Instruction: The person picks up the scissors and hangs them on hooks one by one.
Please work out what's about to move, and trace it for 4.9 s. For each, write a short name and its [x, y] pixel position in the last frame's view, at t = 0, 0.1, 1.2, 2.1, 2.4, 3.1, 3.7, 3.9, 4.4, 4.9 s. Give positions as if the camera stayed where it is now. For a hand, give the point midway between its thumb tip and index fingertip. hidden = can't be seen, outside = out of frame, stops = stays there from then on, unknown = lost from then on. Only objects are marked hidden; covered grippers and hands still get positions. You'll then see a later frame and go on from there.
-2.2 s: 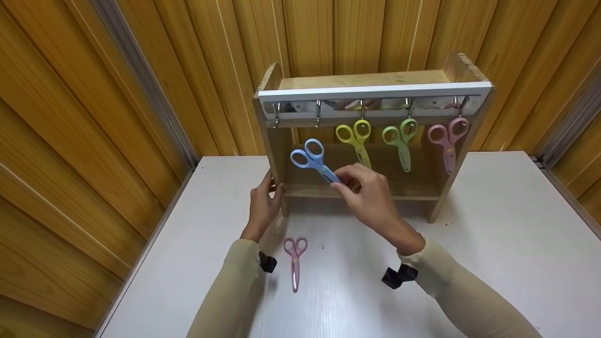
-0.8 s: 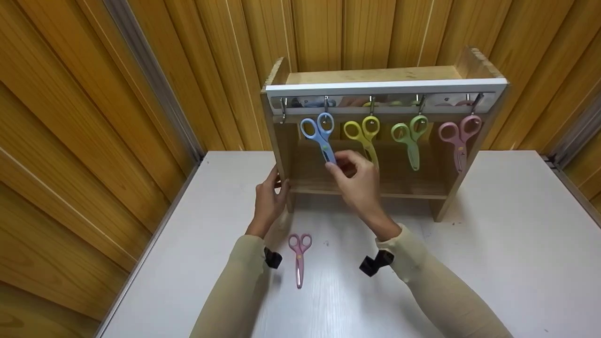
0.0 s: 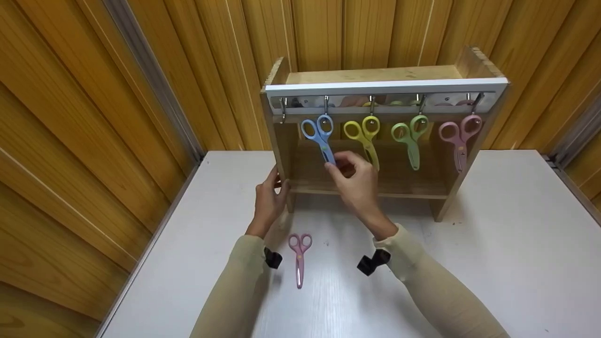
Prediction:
right hand: [333, 165] [334, 165] [336, 166] [336, 167] [335, 167] [329, 203] [304, 256] [298, 262] [309, 261] [324, 261]

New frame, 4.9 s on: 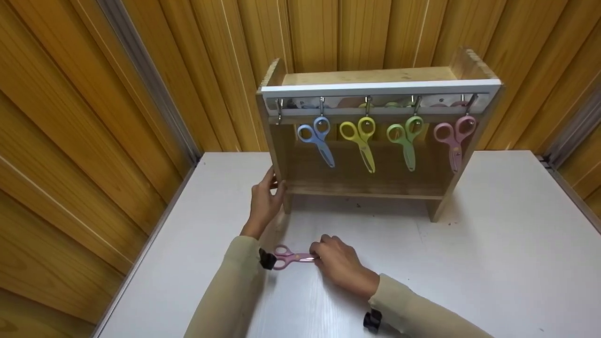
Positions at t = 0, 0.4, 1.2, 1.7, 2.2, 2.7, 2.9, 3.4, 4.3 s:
pink scissors: [294, 257] [293, 257] [315, 244] [312, 220] [301, 195] [287, 173] [282, 164] [279, 147] [281, 145]
right hand: [321, 263] [320, 262] [344, 252] [342, 231] [331, 210] [313, 192] [306, 186] [297, 175] [296, 173]

